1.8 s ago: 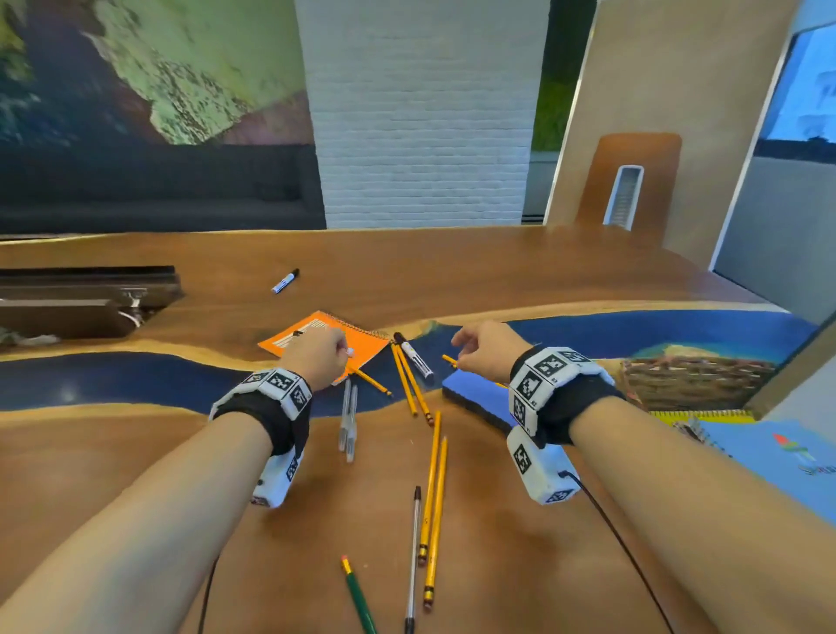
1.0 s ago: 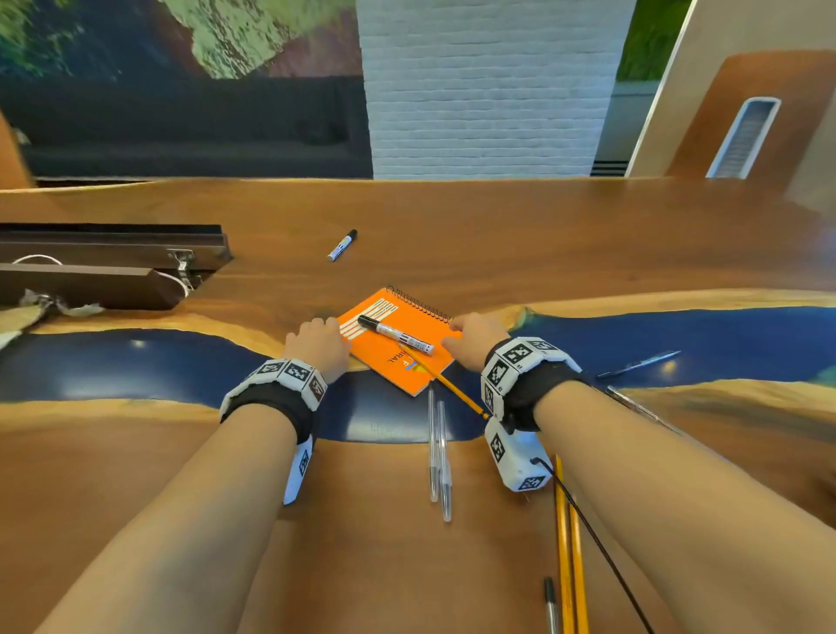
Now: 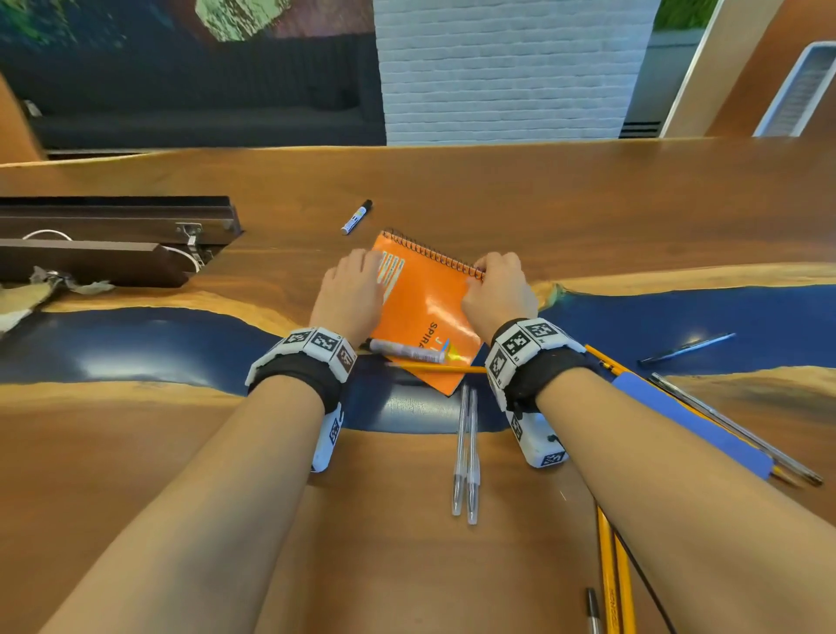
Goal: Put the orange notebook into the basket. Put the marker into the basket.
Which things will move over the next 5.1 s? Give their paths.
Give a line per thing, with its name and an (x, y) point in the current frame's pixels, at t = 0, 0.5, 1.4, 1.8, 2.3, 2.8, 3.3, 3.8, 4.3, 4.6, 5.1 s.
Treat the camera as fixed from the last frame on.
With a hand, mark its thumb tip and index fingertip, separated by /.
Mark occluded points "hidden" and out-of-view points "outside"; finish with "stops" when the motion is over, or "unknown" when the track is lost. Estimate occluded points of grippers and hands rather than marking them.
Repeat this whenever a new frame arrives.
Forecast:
orange spiral notebook: (422, 311) (435, 315) (827, 204) outside outside outside outside stops
white marker with black cap: (405, 350) (405, 350) (405, 350) (405, 350) (405, 350) (405, 350) (405, 350) hidden hidden hidden outside
bunch of yellow pencils: (614, 573) (614, 573) (614, 573) (614, 573) (614, 573) (614, 573) (614, 573) (614, 573) (614, 573) (591, 592) (581, 587)
left hand: (378, 281)/(377, 255) (420, 270)/(431, 243) (690, 204)/(674, 178) outside outside outside outside (785, 430)/(792, 441) outside outside outside
right hand: (470, 276)/(476, 267) (467, 266)/(461, 257) outside outside outside outside outside outside/(834, 437) (645, 593)/(670, 593) (563, 608)/(605, 575) (557, 607)/(609, 577)

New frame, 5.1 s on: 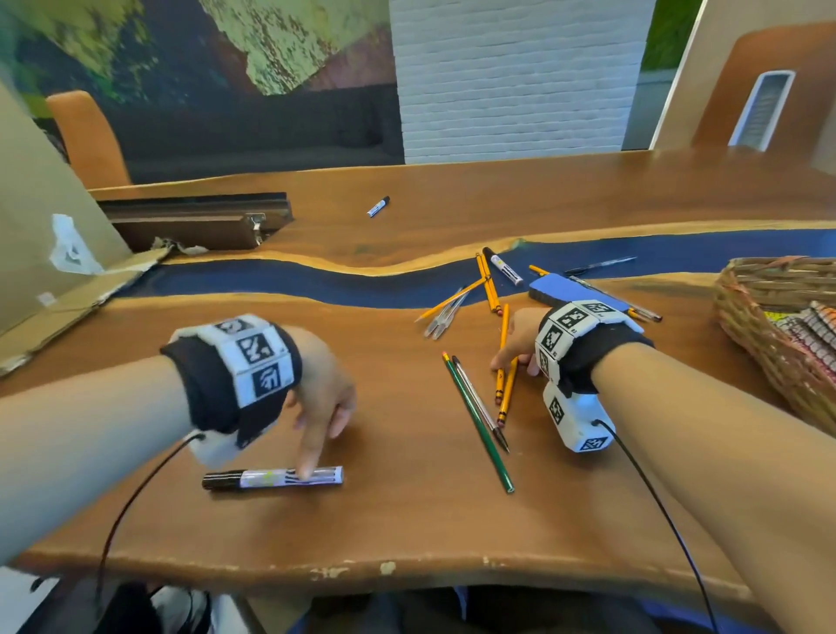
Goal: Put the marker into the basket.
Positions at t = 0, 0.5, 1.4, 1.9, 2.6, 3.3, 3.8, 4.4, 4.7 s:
white marker with black cap: (274, 478) (328, 430) (501, 239) (551, 251) (723, 221) outside (833, 293) (797, 314) hidden
white marker with black cap: (503, 267) (503, 267) (503, 267) (503, 267) (503, 267) (503, 267) (503, 267) (503, 267) (525, 255)
bunch of yellow pencils: (504, 370) (512, 370) (528, 385) stops
left hand: (303, 471)/(327, 436) (347, 443)/(362, 421) (491, 262)/(481, 257) (499, 258)/(500, 262) (707, 218)/(687, 211) outside/(835, 220) outside/(822, 291) (768, 233)/(769, 242) (551, 233)/(554, 232)
right hand: (486, 369)/(514, 350) (492, 374)/(516, 358) (489, 242)/(493, 260) (542, 253)/(541, 261) (733, 233)/(723, 220) (817, 267)/(834, 258) outside (810, 257)/(811, 265) (669, 226)/(664, 240)

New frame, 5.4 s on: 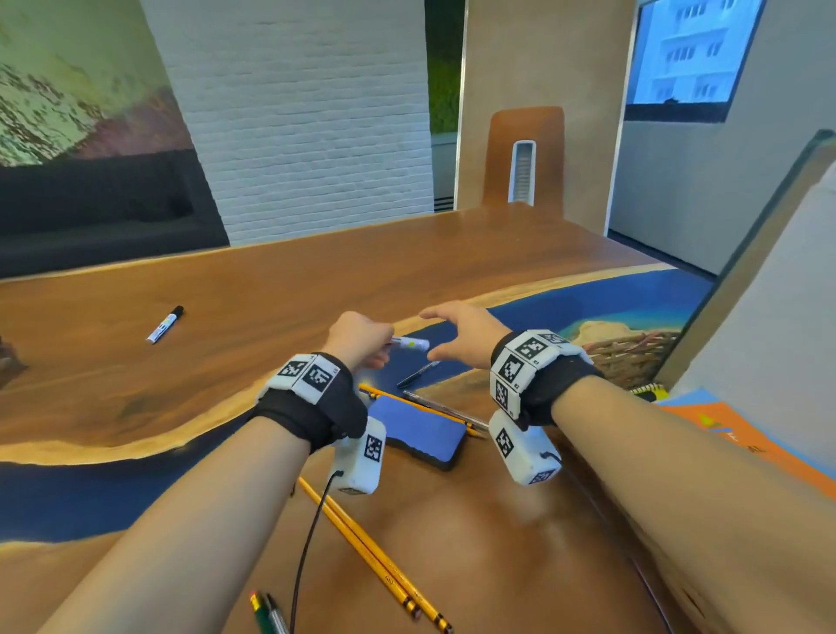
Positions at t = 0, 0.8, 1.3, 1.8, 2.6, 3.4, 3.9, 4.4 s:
white marker with black cap: (402, 342) (624, 373) (620, 394) hidden hidden hidden hidden hidden
white marker with black cap: (165, 324) (165, 324) (165, 324) (165, 324) (165, 324) (167, 323) (169, 326) (192, 333)
left hand: (382, 337)/(387, 346) (607, 377)/(610, 378) (588, 383)/(586, 388) (422, 337)/(431, 347) (136, 345)/(143, 357) (168, 348)/(150, 333) (174, 340)/(164, 334) (157, 342)/(165, 342)
right hand: (429, 354)/(420, 315) (648, 377)/(628, 366) (617, 386)/(603, 378) (476, 351)/(470, 352) (222, 346)/(220, 348) (223, 334)/(220, 338) (236, 331)/(233, 336) (249, 328)/(247, 333)

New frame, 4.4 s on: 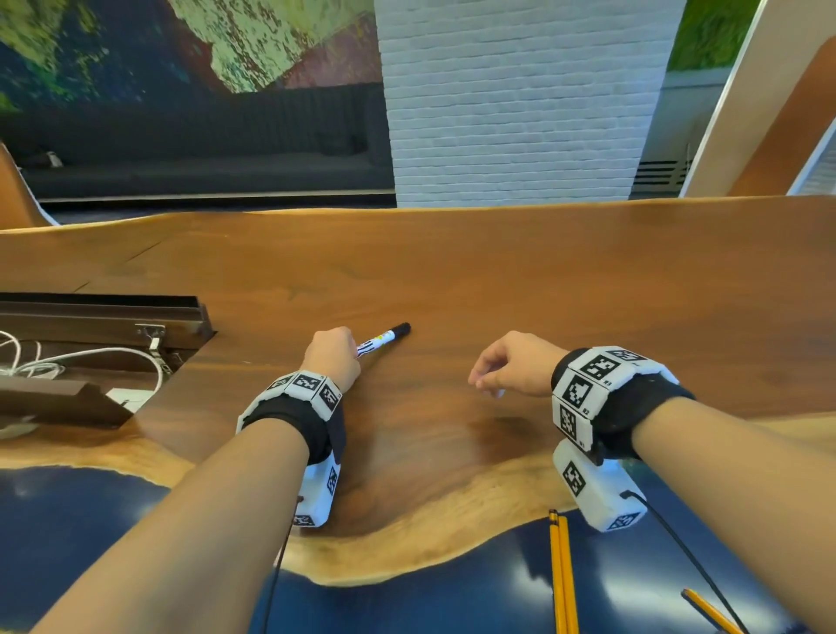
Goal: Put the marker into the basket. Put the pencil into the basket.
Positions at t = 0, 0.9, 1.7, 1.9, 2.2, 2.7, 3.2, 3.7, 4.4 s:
white marker with black cap: (381, 340) outside hidden hidden hidden hidden hidden hidden hidden
left hand: (346, 355)/(354, 356) outside unknown
right hand: (474, 381)/(469, 387) outside unknown

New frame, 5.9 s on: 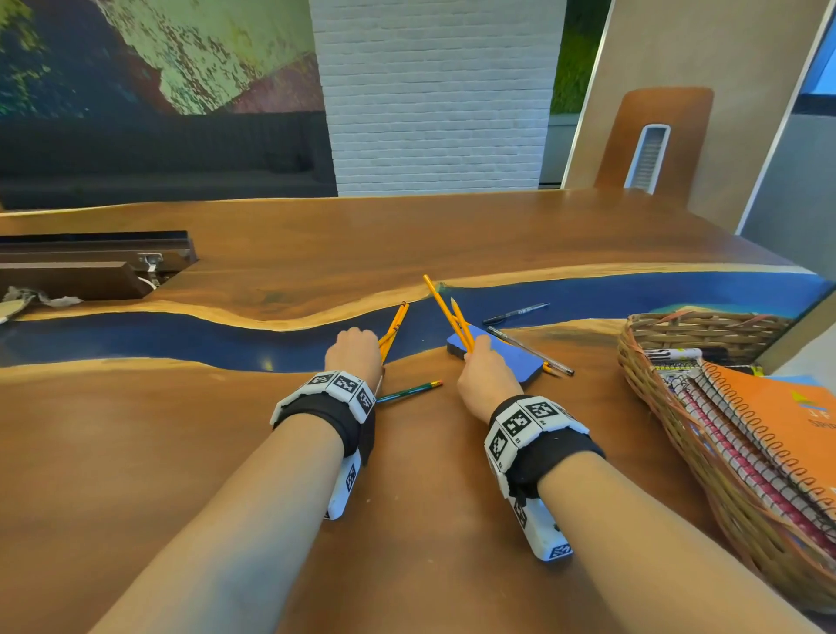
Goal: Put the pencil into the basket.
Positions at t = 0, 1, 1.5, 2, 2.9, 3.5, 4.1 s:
bunch of yellow pencils: (455, 324) (460, 306) (461, 303) (444, 290) (508, 307) (567, 309) (641, 304)
left hand: (367, 347)/(364, 344) (389, 343)/(378, 346) (388, 351)/(381, 360) (434, 315)/(432, 329) (460, 316)/(472, 312) (519, 287)/(541, 290) (646, 260)/(663, 276)
right hand: (467, 359)/(469, 356) (467, 346)/(470, 338) (467, 345)/(468, 335) (452, 321)/(445, 319) (500, 321)/(490, 315) (554, 302)/(538, 300) (601, 297)/(588, 292)

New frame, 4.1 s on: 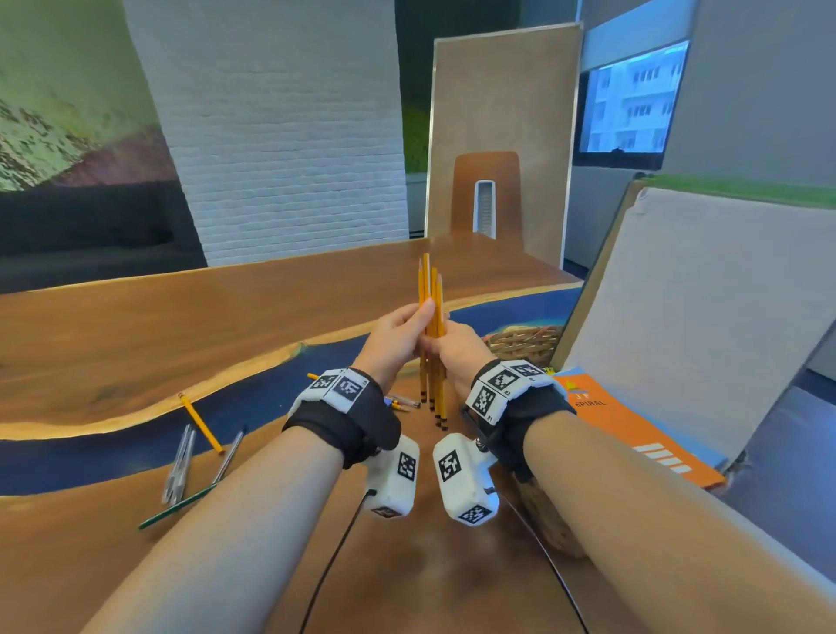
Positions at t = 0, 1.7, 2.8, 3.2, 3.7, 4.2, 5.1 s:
bunch of yellow pencils: (432, 340) (479, 291) (536, 311) (521, 355) (500, 368) (499, 375) hidden
left hand: (434, 303)/(449, 314) (495, 287)/(497, 308) (523, 340)/(514, 351) (493, 374)/(487, 374) (486, 375)/(484, 360) (492, 378)/(489, 368) (389, 345)/(393, 353)
right hand: (413, 338)/(407, 334) (467, 340)/(459, 325) (531, 304)/(528, 307) (552, 340)/(553, 334) (513, 362)/(494, 355) (515, 365)/(507, 362) (435, 323)/(427, 331)

